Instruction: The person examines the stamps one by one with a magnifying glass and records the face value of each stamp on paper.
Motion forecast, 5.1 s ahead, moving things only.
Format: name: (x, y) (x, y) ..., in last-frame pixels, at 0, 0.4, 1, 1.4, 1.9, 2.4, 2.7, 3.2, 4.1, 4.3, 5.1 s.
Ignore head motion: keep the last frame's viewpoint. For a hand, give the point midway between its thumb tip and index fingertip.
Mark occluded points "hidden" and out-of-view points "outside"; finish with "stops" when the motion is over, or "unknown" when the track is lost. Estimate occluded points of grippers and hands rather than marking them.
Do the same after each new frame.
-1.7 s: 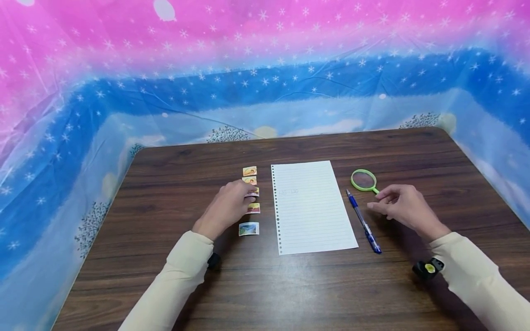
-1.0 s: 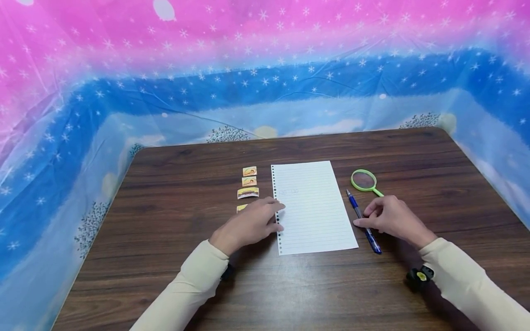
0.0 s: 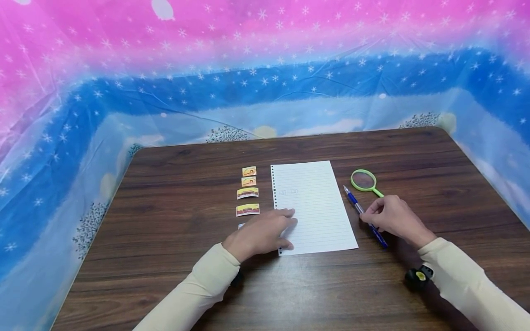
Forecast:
blue ballpoint pen: (365, 217) (366, 210) (363, 190) (360, 186) (357, 180) (354, 175) (354, 174) (351, 173) (346, 172) (344, 173) (335, 176)
right hand: (354, 216) (356, 209) (356, 195) (352, 186) (349, 180) (346, 175) (346, 173) (339, 173) (325, 176) (321, 177) (309, 181)

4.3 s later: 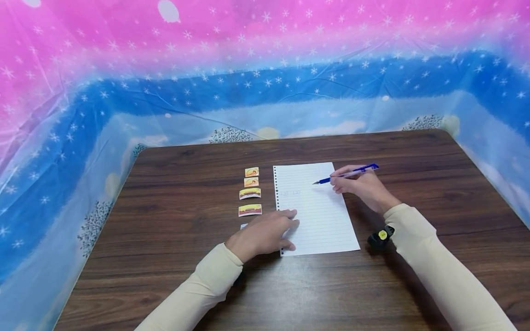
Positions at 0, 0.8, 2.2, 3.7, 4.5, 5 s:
blue ballpoint pen: (346, 175) (337, 177) stops
right hand: (324, 178) (312, 183) stops

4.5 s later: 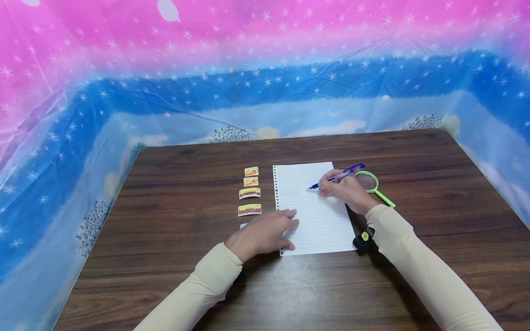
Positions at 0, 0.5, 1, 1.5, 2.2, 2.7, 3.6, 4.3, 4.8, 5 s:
blue ballpoint pen: (336, 177) (337, 177) (337, 177) (338, 176) (337, 177) (337, 176) (347, 175) (362, 178) (371, 184) (373, 187)
left hand: (290, 233) (290, 233) (290, 233) (290, 233) (290, 232) (290, 233) (279, 209) (255, 184) (247, 178) (246, 178)
right hand: (312, 182) (313, 182) (314, 183) (315, 181) (313, 182) (313, 181) (323, 177) (341, 178) (353, 182) (358, 184)

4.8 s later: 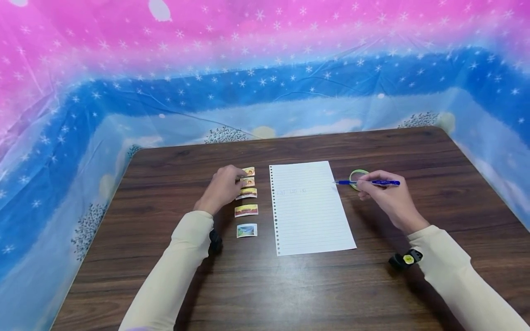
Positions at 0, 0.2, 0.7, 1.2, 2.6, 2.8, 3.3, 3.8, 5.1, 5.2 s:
blue ballpoint pen: (367, 183) (369, 186) (375, 191) (377, 199) (364, 217) (358, 217) stops
green magnifying glass: (363, 181) (363, 181) (363, 181) (363, 181) (363, 181) (363, 181) (363, 181) (367, 186) (340, 170) (333, 168)
right hand: (349, 181) (354, 183) (363, 189) (367, 198) (354, 216) (358, 212) (371, 200) (373, 200) (345, 183) (339, 182)

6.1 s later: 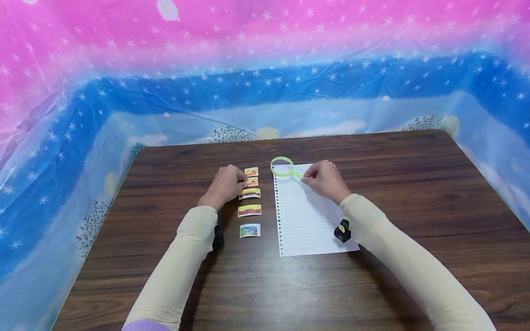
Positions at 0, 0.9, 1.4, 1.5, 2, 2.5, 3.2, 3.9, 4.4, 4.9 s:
green magnifying glass: (288, 170) (266, 179) (271, 177) (276, 174) (303, 166) (336, 165) (368, 177) (373, 186) stops
right hand: (296, 180) (275, 186) (282, 184) (286, 183) (312, 178) (342, 179) (372, 191) (377, 199) (376, 200) (376, 195)

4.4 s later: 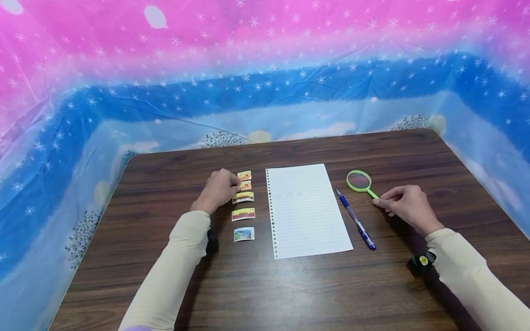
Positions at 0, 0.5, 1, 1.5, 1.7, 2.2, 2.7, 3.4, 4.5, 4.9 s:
blue ballpoint pen: (356, 220) (356, 220) (356, 220) (356, 220) (355, 219) (355, 217) (361, 202) (358, 188) (357, 175) (351, 175)
left hand: (235, 189) (237, 183) (251, 191) (275, 212) (283, 221) (290, 231) stops
right hand: (368, 199) (368, 195) (355, 201) (345, 212) (344, 216) (347, 217) (351, 202) (350, 188) (339, 176) (329, 177)

